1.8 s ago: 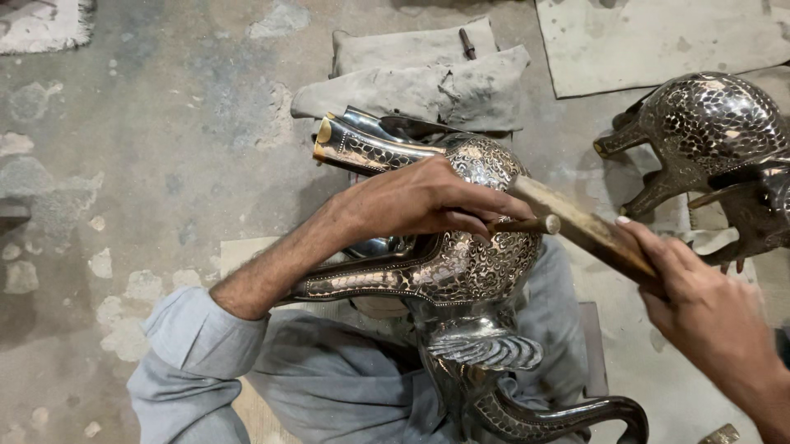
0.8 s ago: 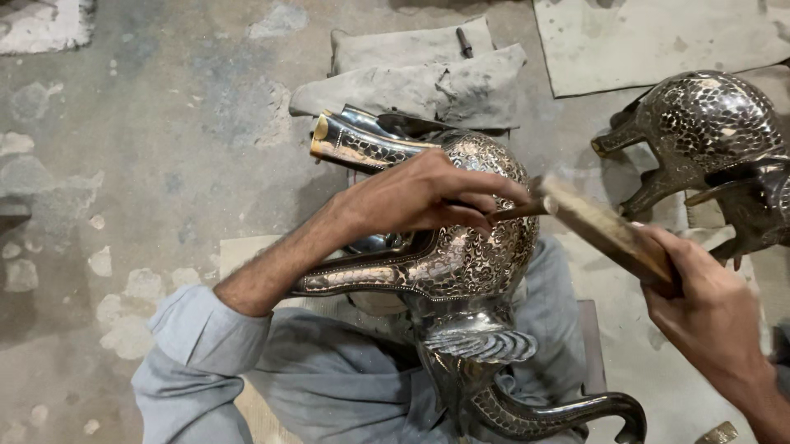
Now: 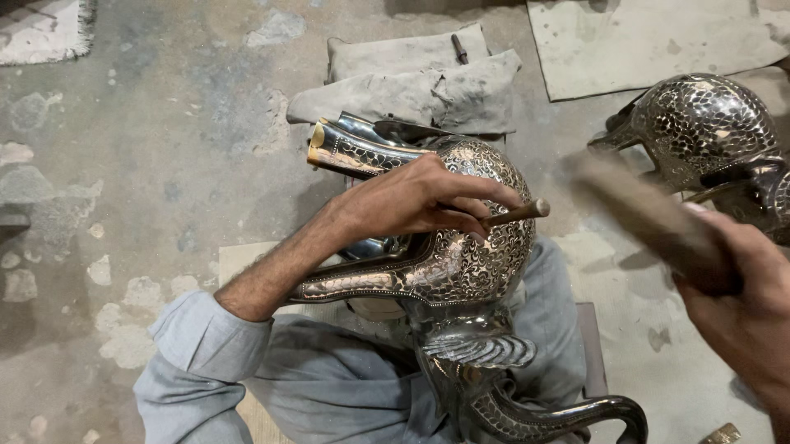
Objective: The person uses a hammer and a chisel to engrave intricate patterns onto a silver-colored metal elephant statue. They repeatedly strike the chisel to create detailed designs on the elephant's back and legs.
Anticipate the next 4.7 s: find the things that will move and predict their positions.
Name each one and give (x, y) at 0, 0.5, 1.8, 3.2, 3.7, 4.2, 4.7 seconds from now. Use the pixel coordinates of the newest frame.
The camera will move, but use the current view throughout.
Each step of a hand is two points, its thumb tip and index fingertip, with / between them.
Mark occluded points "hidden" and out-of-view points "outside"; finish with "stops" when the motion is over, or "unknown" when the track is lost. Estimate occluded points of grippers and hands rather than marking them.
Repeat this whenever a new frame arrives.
metal chisel: (516, 215) (520, 216) (529, 221) (528, 226) (524, 227) (505, 191) (442, 222)
flat wooden hammer stick: (654, 222) (672, 234) (733, 255) (723, 267) (731, 267) (591, 250) (571, 231)
left hand: (482, 233)/(520, 204) (484, 236)/(525, 205) (490, 237)/(531, 207) (487, 234)/(524, 214) (485, 238)/(523, 217) (477, 207)/(509, 182) (433, 254)/(437, 205)
right hand: (679, 276)/(704, 225) (674, 273)/(712, 227) (657, 263)/(669, 254) (658, 285)/(679, 255) (650, 285)/(672, 262) (633, 293)/(636, 250) (616, 286)/(618, 231)

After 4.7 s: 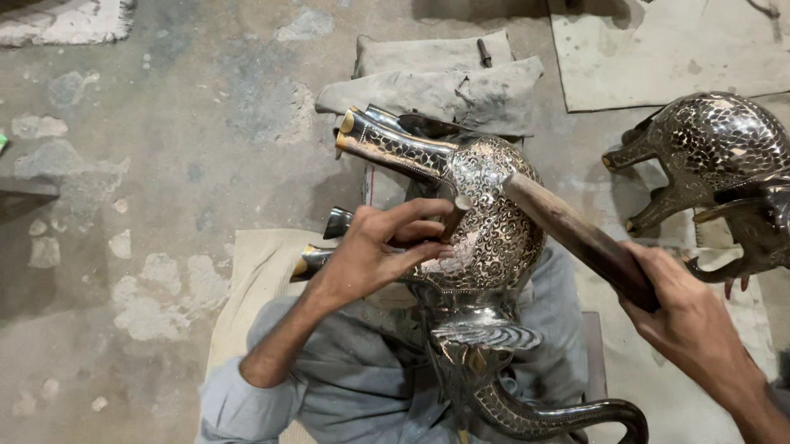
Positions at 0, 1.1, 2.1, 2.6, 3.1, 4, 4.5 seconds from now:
metal chisel: (454, 220) (412, 231) (411, 231) (414, 231) (417, 232) stops
flat wooden hammer stick: (580, 241) (520, 185) (464, 157) (469, 153) (479, 139) (495, 180) (502, 182)
left hand: (444, 250)/(451, 203) (429, 248)/(403, 212) (428, 249)/(400, 216) (426, 251)/(405, 221) (429, 253)/(408, 218) stops
right hand: (622, 298)/(627, 244) (607, 207)/(569, 164) (570, 187)/(530, 132) (571, 183)/(537, 123) (587, 194)/(556, 124) (594, 182)/(544, 136) (602, 185)/(549, 151)

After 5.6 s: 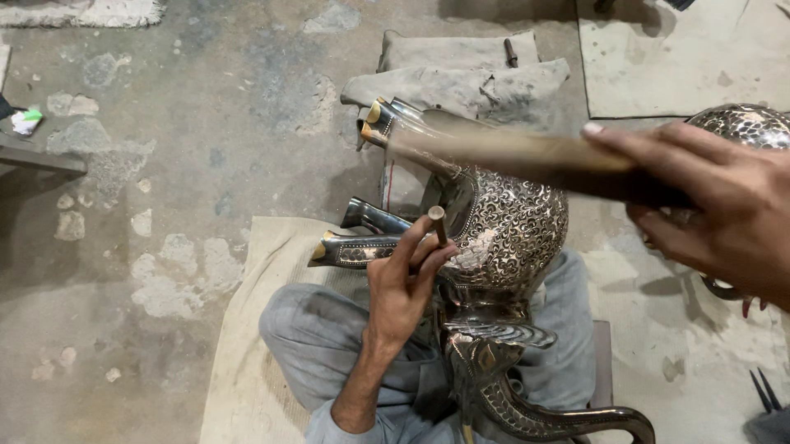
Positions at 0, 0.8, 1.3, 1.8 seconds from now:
metal chisel: (439, 227) (431, 221) (429, 221) (464, 237)
flat wooden hammer stick: (543, 160) (530, 150) (510, 166) (546, 175)
left hand: (442, 253)/(429, 213) (442, 244)/(423, 204) (443, 244)/(423, 207) (462, 257)/(462, 220)
right hand: (633, 196)/(607, 135) (623, 178)/(591, 128) (618, 170)/(557, 130) (638, 225)/(609, 161)

